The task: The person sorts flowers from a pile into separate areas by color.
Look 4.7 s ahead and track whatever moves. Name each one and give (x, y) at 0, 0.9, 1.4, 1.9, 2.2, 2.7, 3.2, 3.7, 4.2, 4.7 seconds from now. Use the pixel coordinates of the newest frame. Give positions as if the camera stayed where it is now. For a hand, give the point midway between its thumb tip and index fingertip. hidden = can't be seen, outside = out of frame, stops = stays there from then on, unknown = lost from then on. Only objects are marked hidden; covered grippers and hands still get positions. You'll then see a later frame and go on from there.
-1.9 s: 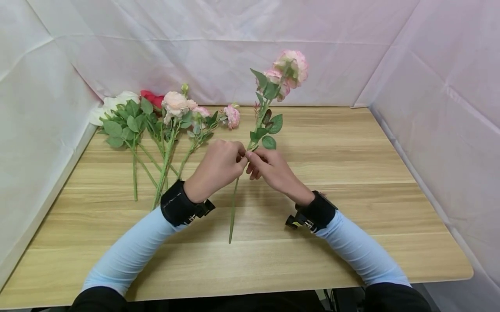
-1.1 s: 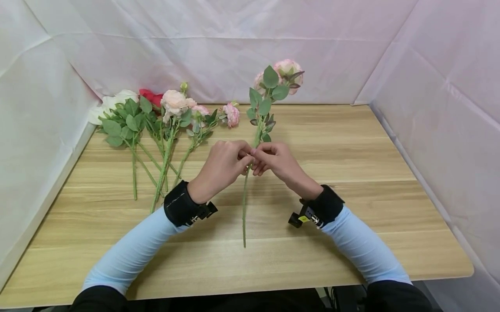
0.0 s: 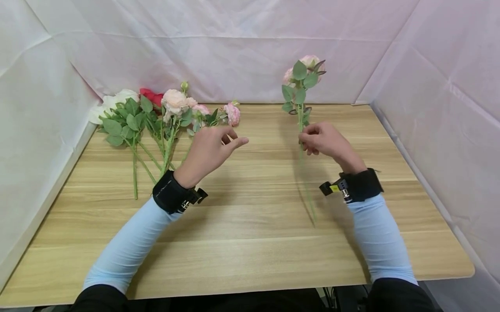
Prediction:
pale pink rose stem with broad leaves: (301, 120) (350, 128) (354, 131) stops
left hand: (242, 142) (239, 140) (240, 140) (239, 142) (238, 142) (238, 143) (243, 149) (207, 138) (182, 144) (182, 144)
right hand: (301, 140) (354, 146) (365, 150) (365, 151) (368, 137) (310, 127) (271, 152) stops

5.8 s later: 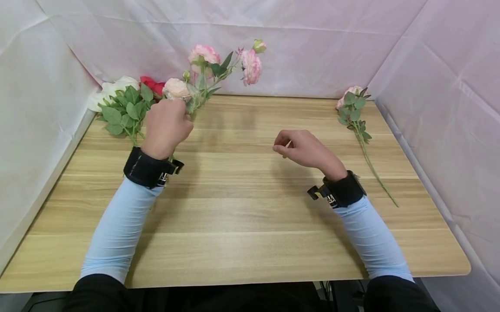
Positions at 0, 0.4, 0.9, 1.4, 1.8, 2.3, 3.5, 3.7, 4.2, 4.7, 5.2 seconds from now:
bright pink flower stem with bud: (200, 100) (203, 99) (218, 102) (244, 113) (258, 119) (261, 119) (313, 113) (333, 111) (349, 115) (352, 127) (346, 130)
left hand: (173, 119) (177, 121) (205, 125) (234, 137) (248, 144) (252, 145) (248, 142) stops
right hand: (274, 149) (274, 149) (269, 149) (255, 144) (252, 141) (252, 140) (311, 131) (334, 133) (365, 132) (366, 137) (364, 139)

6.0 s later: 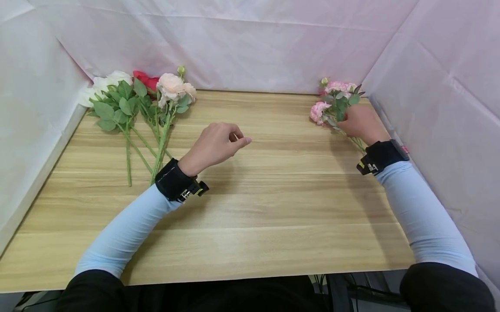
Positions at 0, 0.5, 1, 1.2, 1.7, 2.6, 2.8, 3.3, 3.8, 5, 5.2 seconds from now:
peach flower stem with bud: (169, 115) (169, 115) (169, 115) (169, 115) (169, 115) (167, 114) (167, 113) (161, 102) (162, 88) (230, 108) (238, 112)
left hand: (246, 141) (246, 141) (246, 141) (245, 140) (222, 123) (161, 123) (161, 124) (151, 118) (147, 110) (224, 130) (233, 133)
right hand: (343, 127) (286, 128) (262, 130) (259, 132) (259, 133) (260, 133) (260, 134) (259, 136) (260, 136) (247, 135) (243, 134)

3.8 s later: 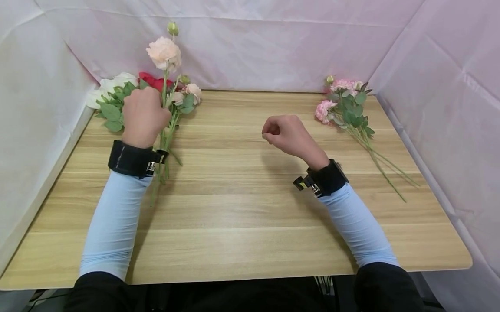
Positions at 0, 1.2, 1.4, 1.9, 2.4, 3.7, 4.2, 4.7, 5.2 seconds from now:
peach flower stem with bud: (165, 88) (233, 107) (241, 111) (255, 116) (255, 116) (305, 115) (303, 125) (302, 126) (300, 119)
left hand: (151, 110) (227, 129) (236, 132) (245, 137) (249, 139) (245, 136) stops
right hand: (263, 135) (251, 135) (246, 133) (245, 131) (245, 129) (303, 124) (303, 129) (300, 129) (304, 118)

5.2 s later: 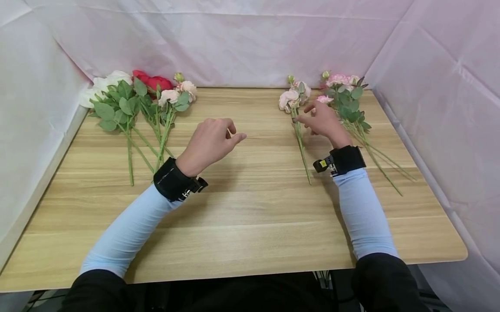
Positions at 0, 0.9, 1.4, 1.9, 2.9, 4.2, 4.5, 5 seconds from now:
peach two-bloom stem with leaves: (170, 114) (170, 114) (170, 114) (168, 115) (164, 110) (166, 83) (184, 89) (210, 97)
left hand: (239, 136) (240, 140) (200, 125) (163, 133) (157, 130) (153, 111) (172, 115) (206, 120)
right hand: (300, 114) (262, 136) (263, 136) (262, 136) (259, 137) (258, 137) (255, 136) (247, 135)

